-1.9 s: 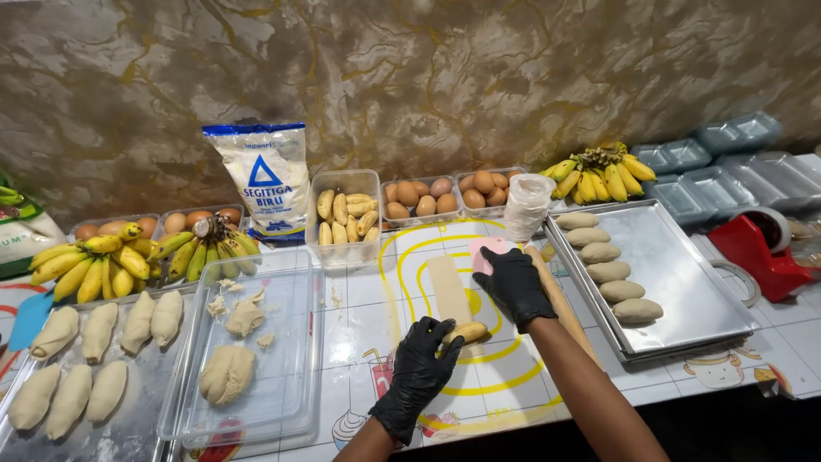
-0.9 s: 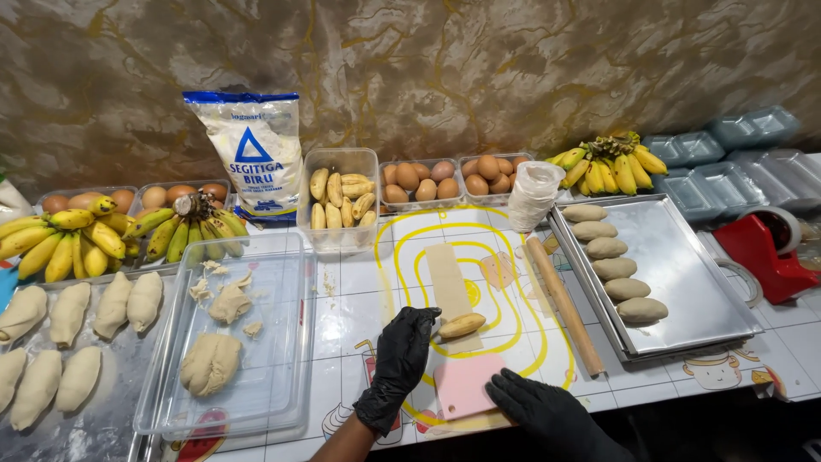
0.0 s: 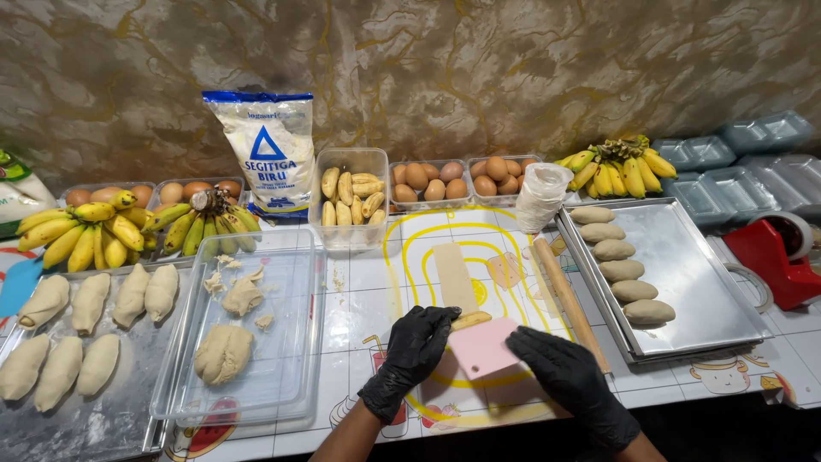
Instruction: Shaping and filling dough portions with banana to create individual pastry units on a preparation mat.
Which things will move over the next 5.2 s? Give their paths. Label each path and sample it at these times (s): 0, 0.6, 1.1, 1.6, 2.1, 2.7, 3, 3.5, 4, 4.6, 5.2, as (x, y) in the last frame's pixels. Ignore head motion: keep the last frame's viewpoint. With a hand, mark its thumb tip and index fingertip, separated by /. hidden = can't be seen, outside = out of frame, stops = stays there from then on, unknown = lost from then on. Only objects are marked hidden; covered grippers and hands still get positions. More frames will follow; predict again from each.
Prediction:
pink dough scraper: (485, 348) (485, 264) stops
left hand: (446, 323)/(458, 310) (448, 328)/(457, 310) (450, 327)/(454, 308) (463, 340)/(459, 308) (460, 338)/(459, 314) (463, 340)/(462, 320) (466, 338)/(468, 312) (464, 340)/(469, 322) (468, 339)/(467, 316) (468, 338)/(471, 320) (464, 339)/(464, 320)
right hand: (536, 360)/(510, 344) (501, 302)/(495, 292) (477, 344)/(482, 338) (480, 337)/(487, 339) (477, 335)/(487, 335) (463, 356)/(468, 346) (473, 353)/(475, 339) (483, 340)/(478, 321) (470, 349)/(484, 317) (485, 333)/(477, 316) (475, 337)/(471, 319)

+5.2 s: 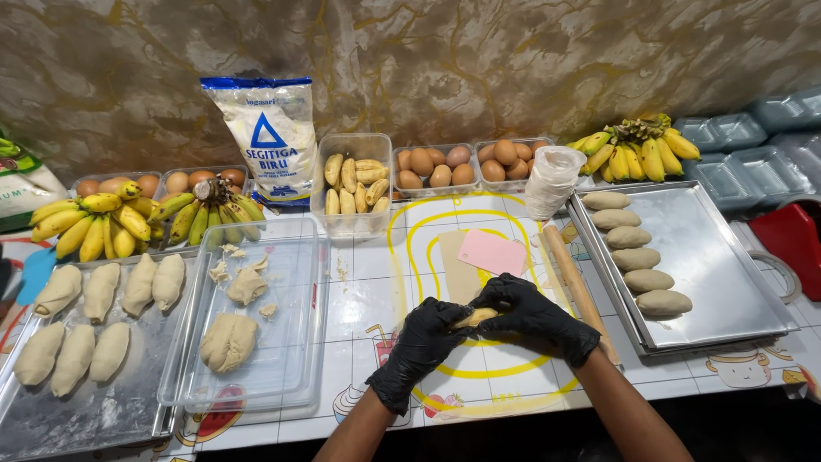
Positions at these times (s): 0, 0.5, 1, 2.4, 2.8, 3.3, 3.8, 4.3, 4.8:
rolled-out dough wrapper: (463, 282) (463, 282) (463, 280) (459, 275) (455, 278) (453, 274) (454, 271) (454, 267) (450, 260)
left hand: (469, 329)/(470, 310) (469, 333)/(465, 308) (464, 318)/(458, 300) (458, 319)/(454, 284) (427, 299)/(421, 270) (419, 304)/(423, 274) (419, 306)/(423, 275) stops
right hand: (479, 328)/(475, 309) (471, 322)/(473, 311) (479, 317)/(473, 298) (467, 312)/(458, 286) (464, 305)/(454, 284) (460, 310)/(445, 283) (469, 292)/(448, 275) (467, 285)/(442, 263) (462, 275)/(435, 255)

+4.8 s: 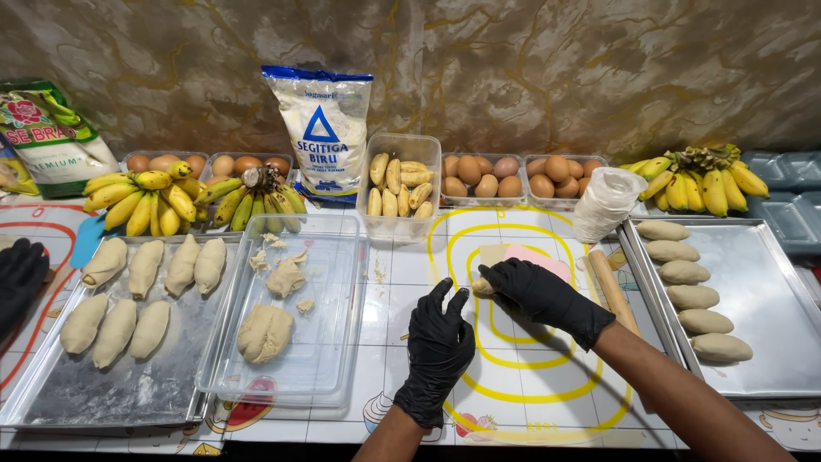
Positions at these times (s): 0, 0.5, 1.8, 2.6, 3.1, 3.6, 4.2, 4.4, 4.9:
rolled-out dough wrapper: (490, 276) (498, 246) (499, 270) (495, 274) (494, 273) (501, 274) stops
left hand: (453, 325)/(462, 291) (455, 328)/(463, 293) (490, 265)/(484, 261) (485, 267)/(481, 265) (484, 266)/(479, 263) (490, 265)/(484, 264) (493, 269)/(485, 267) (492, 267)/(483, 265) (488, 259)/(478, 265)
right hand: (500, 292)/(476, 269) (487, 248)/(474, 228) (527, 265)/(520, 251) (511, 268)/(509, 252) (519, 259)/(510, 248) (520, 263)/(508, 253) (508, 269)/(500, 255) (510, 269)/(505, 248) (516, 263)/(497, 245)

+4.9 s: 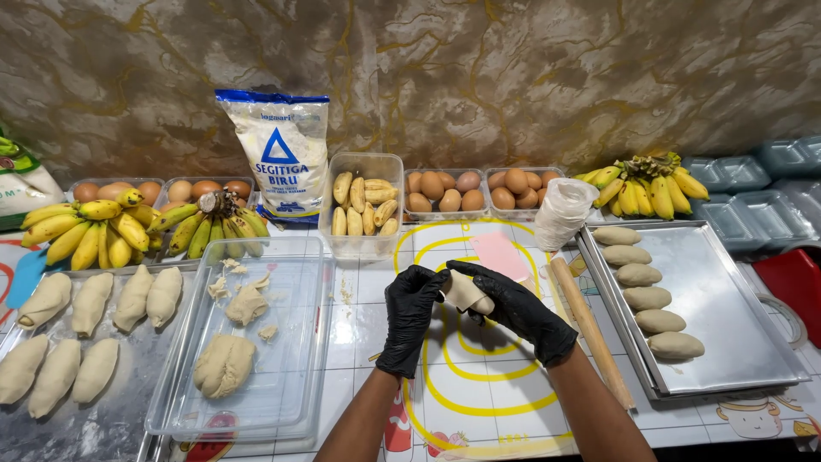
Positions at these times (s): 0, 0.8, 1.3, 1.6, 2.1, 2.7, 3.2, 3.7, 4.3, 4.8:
rolled-out dough wrapper: (467, 293) (462, 286) (467, 275) (467, 274) (464, 275) (455, 276) (455, 271) (462, 276) stops
left hand: (449, 274)/(440, 281) (457, 286)/(447, 277) (445, 279)/(439, 255) (452, 283)/(449, 274) (455, 272)/(456, 269) (447, 274)/(446, 271) (443, 263)/(438, 250) (450, 274)/(448, 260) (463, 286)/(455, 264) (456, 282)/(449, 267)
right hand: (476, 277)/(457, 260) (467, 279)/(453, 266) (461, 286)/(463, 255) (456, 288)/(466, 251) (454, 288)/(464, 256) (452, 288)/(457, 262) (460, 279)/(464, 256) (463, 283)/(465, 258) (472, 270)/(467, 268) (463, 290)/(460, 265)

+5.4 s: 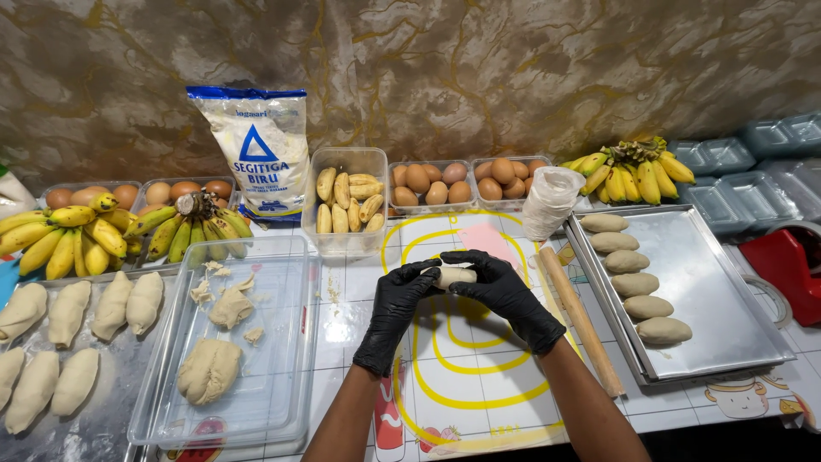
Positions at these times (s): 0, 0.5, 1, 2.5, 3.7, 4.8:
rolled-out dough wrapper: (453, 276) (458, 269) (458, 259) (458, 261) (443, 274) (448, 276)
left hand: (439, 271)/(435, 263) (447, 276)/(438, 255) (436, 271)/(435, 245) (446, 274)/(434, 248) (439, 283)/(432, 258) (449, 292)/(440, 263)
right hand: (448, 290)/(450, 257) (464, 255)/(449, 249) (460, 266)/(462, 240) (442, 265)/(443, 240) (458, 285)/(457, 248) (464, 276)/(461, 253)

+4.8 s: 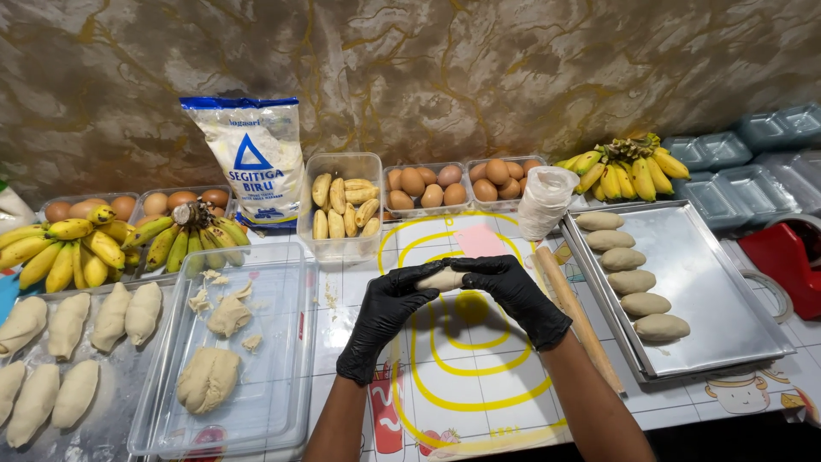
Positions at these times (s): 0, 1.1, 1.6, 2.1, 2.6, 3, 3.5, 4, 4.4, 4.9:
left hand: (444, 294)/(434, 265) (429, 287)/(421, 261) (434, 288)/(425, 258) (425, 274)/(425, 260) (421, 267)/(430, 260) (411, 268)/(425, 254) (427, 275)/(425, 256) (435, 278)/(428, 254) (438, 281)/(431, 258) (441, 285)/(434, 257)
right hand: (458, 278)/(455, 255) (446, 288)/(446, 254) (455, 283)/(454, 254) (459, 277)/(462, 248) (454, 280)/(458, 252) (454, 278)/(458, 251) (445, 288)/(448, 250) (438, 267)/(437, 242) (452, 268)/(450, 249) (441, 280)/(420, 271)

